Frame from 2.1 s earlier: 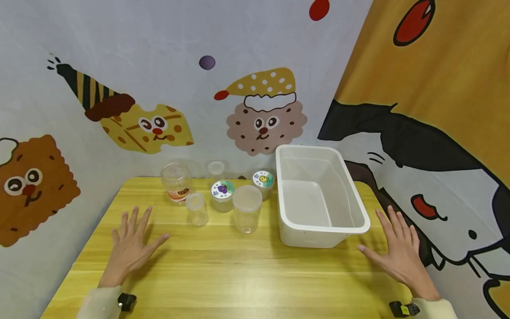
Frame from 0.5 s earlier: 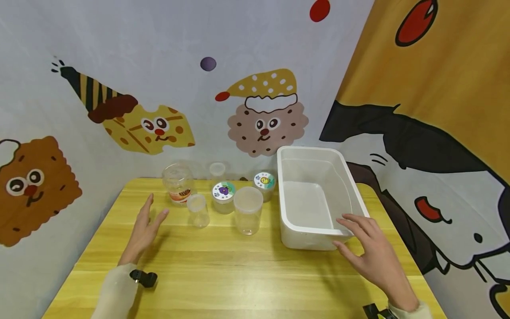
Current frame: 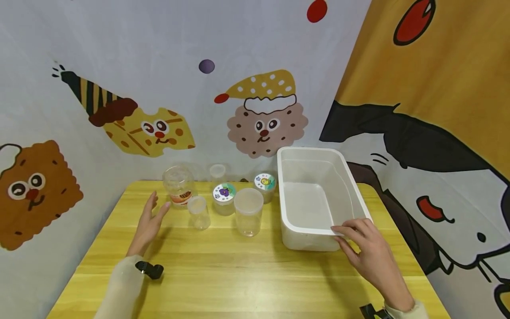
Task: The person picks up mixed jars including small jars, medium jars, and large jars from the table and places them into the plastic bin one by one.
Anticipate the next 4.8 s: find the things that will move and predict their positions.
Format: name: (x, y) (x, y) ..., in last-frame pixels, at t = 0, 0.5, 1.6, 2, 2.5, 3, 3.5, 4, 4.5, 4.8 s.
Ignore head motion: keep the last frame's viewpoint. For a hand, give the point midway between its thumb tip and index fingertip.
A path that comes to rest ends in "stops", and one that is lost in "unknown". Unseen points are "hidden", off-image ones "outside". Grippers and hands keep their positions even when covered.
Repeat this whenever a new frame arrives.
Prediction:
large clear jar with orange label: (178, 187) (178, 187) (178, 187) (178, 185) (177, 185) (175, 187) (173, 187) (174, 183) (175, 178) (176, 174)
left hand: (160, 197) (162, 192) (174, 184) (174, 184) (173, 184) (170, 185) (168, 185) (171, 181) (172, 176) (173, 172)

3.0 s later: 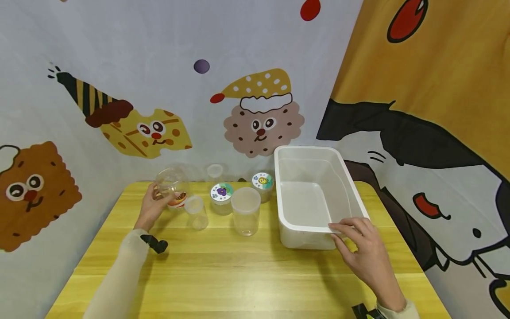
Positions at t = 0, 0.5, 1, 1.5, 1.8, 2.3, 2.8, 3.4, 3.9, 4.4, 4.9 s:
large clear jar with orange label: (172, 188) (170, 187) (171, 183) (172, 178) (173, 174) (178, 169) (190, 166) (202, 161) (213, 155) (224, 151) (240, 147)
left hand: (168, 186) (165, 186) (168, 181) (169, 176) (170, 172) (176, 167) (187, 165) (198, 160) (210, 155) (222, 151) (238, 148)

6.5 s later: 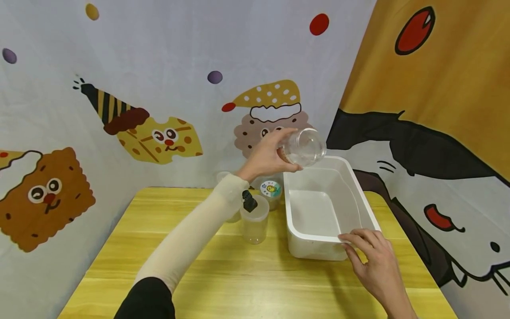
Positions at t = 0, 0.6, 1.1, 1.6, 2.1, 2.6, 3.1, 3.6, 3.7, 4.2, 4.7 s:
large clear jar with orange label: (303, 149) (317, 152) (309, 192) stops
left hand: (301, 150) (315, 153) (305, 145) (283, 146) (262, 149) (240, 158) (217, 173) (202, 195) (202, 197) (204, 207) (203, 211)

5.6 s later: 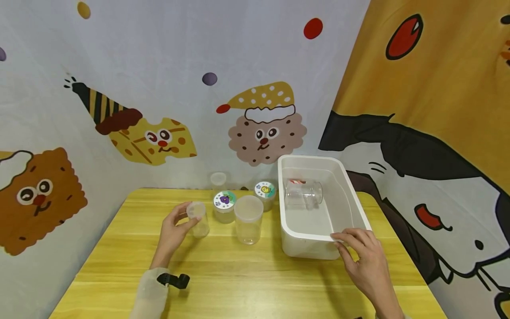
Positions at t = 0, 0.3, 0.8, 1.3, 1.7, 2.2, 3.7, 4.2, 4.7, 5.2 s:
small clear jar with translucent lid: (198, 219) (197, 217) (196, 213) (199, 203) (202, 195) (208, 187) (226, 173) (235, 170) (246, 168) (261, 166)
left hand: (196, 210) (195, 207) (194, 202) (198, 192) (201, 186) (207, 178) (227, 165) (237, 161) (250, 160) (266, 158)

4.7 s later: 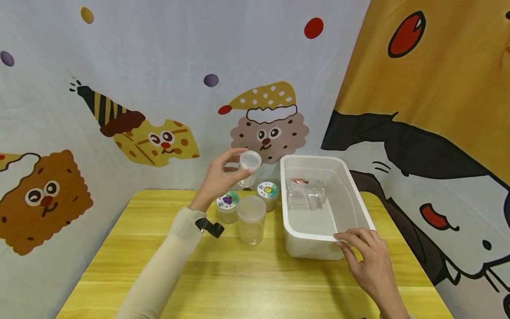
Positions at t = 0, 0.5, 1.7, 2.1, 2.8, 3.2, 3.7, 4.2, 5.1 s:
small clear jar with translucent lid: (248, 168) (262, 167) (302, 167) (310, 167) (297, 214) stops
left hand: (251, 161) (268, 159) (312, 164) (320, 165) (302, 155) (287, 149) (268, 152) (246, 159) (223, 178)

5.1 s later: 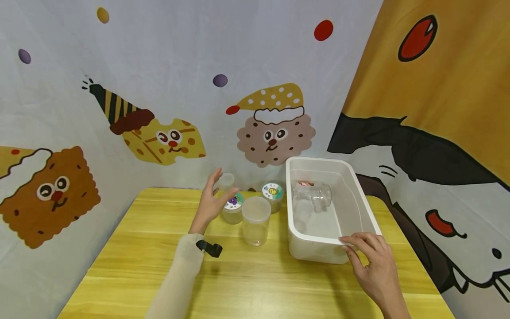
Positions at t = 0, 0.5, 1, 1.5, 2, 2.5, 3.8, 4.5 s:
jar with purple grape lid: (233, 207) (233, 207) (233, 207) (233, 207) (233, 206) (232, 206) (225, 202) (223, 197)
left hand: (229, 178) (228, 188) (228, 198) (231, 203) (232, 203) (232, 202) (225, 198) (223, 192)

